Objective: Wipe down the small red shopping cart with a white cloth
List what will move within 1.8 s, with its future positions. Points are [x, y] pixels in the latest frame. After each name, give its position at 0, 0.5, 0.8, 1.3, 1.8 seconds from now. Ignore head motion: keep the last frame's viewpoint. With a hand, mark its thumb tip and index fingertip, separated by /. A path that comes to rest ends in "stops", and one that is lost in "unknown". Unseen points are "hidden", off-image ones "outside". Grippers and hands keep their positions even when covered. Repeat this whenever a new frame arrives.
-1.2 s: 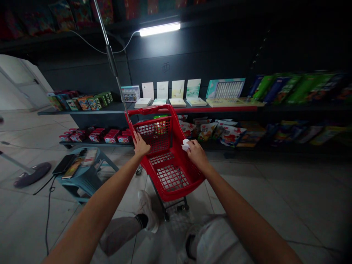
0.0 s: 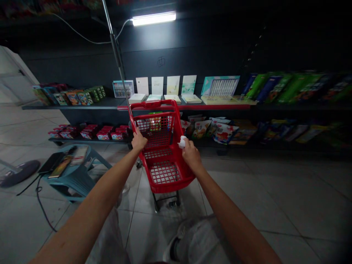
white cloth: [182, 142] [180, 142] [180, 141] [178, 140] [176, 127]
right hand: [186, 148]/[184, 139] [184, 148]/[181, 139] [182, 148]/[179, 139] [180, 147]/[178, 136] [178, 135]/[176, 126]

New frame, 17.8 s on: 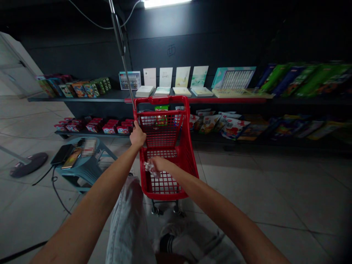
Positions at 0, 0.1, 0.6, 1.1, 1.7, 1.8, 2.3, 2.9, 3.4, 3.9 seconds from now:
small red shopping cart: [165, 148] [164, 147] [165, 149] [164, 149] [164, 148] [164, 149] [161, 146] [159, 140] [160, 142] [163, 138]
white cloth: [151, 168] [150, 161] [183, 112] [179, 126] [181, 175] [179, 180] [169, 150] [169, 145] [170, 146] [169, 143]
left hand: [141, 134]/[136, 122] [141, 134]/[135, 122] [141, 133]/[135, 121] [141, 134]/[134, 121] [141, 134]/[135, 121] [141, 133]/[135, 121] [144, 138]/[135, 121] [148, 143]/[139, 128] [149, 151]/[145, 140] [145, 140]/[140, 130]
right hand: [151, 170]/[148, 166] [152, 164]/[148, 160] [186, 118]/[183, 112] [177, 137]/[175, 138] [179, 175]/[177, 173] [183, 181]/[182, 180] [173, 157]/[168, 154] [169, 148]/[165, 146] [171, 149]/[167, 147] [169, 145]/[167, 145]

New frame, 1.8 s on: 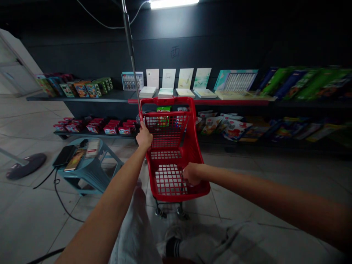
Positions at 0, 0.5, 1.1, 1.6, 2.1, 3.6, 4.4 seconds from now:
small red shopping cart: [171, 150] [169, 148] [167, 142] [168, 144] [170, 139] [178, 139] [178, 136]
white cloth: [188, 183] [178, 152] [177, 146] [179, 148] [178, 145] [198, 145] [179, 162]
left hand: [148, 134]/[141, 122] [152, 139]/[142, 122] [156, 144]/[147, 129] [156, 153]/[152, 141] [153, 141]/[147, 131] [158, 145]/[153, 131] [157, 146]/[152, 131]
right hand: [192, 183]/[191, 182] [182, 159]/[176, 155] [177, 150]/[173, 147] [179, 151]/[175, 149] [178, 147]/[175, 146] [197, 161]/[187, 156] [173, 175]/[165, 162]

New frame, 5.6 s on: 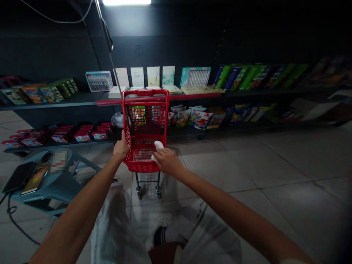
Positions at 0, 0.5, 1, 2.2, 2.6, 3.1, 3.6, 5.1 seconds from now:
small red shopping cart: [145, 132] [146, 132] [145, 132] [144, 133] [149, 132] [154, 130] stops
white cloth: [158, 150] hidden hidden [172, 124] [169, 131] [168, 136] [150, 162] [145, 160]
left hand: [127, 145]/[121, 131] [136, 150]/[135, 146] [143, 159]/[141, 162] [134, 160]/[132, 165] [129, 156]/[130, 160] [160, 143]/[156, 147] [160, 143]/[154, 147] [147, 145]/[143, 150]
right hand: [156, 160]/[155, 157] [149, 155]/[152, 156] [149, 157]/[151, 157] [175, 125]/[176, 124] [170, 131]/[170, 130] [165, 139]/[168, 136] [147, 158]/[151, 153] [142, 157]/[147, 152]

